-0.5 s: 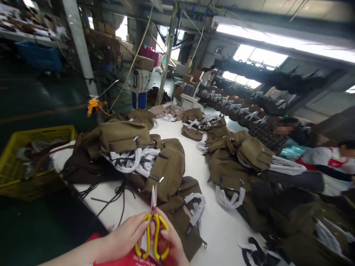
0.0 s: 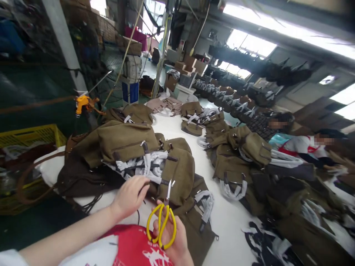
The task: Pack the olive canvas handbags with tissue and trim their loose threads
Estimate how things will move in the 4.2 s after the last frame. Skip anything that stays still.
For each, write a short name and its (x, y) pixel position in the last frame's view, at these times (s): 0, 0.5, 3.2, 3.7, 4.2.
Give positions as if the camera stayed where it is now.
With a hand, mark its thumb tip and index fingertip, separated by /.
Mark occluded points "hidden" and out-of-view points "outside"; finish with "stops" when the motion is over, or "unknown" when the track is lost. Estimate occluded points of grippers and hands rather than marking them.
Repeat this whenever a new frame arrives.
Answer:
yellow-handled scissors: (164, 216) (140, 189) hidden hidden hidden
olive canvas handbag: (128, 143) (128, 143) (126, 138) (149, 139) (150, 145)
left hand: (147, 185)/(149, 183) (128, 163)/(128, 172) unknown
right hand: (168, 212)/(160, 204) (133, 195)/(135, 186) (122, 170)/(120, 165) (145, 164)/(144, 158) (148, 174)/(147, 168)

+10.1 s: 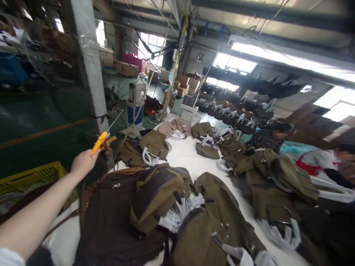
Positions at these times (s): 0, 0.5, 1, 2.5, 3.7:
orange air blow gun: (100, 143) (149, 201) outside outside outside
olive canvas handbag: (204, 240) (210, 264) outside outside outside

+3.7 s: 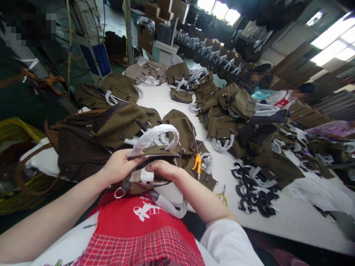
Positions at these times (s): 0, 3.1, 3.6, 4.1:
orange air blow gun: (197, 164) (161, 164) (193, 167) hidden
olive canvas handbag: (153, 168) hidden (36, 135) (36, 135)
right hand: (147, 171)/(144, 173) (158, 167)/(159, 175) (197, 165)/(183, 171) unknown

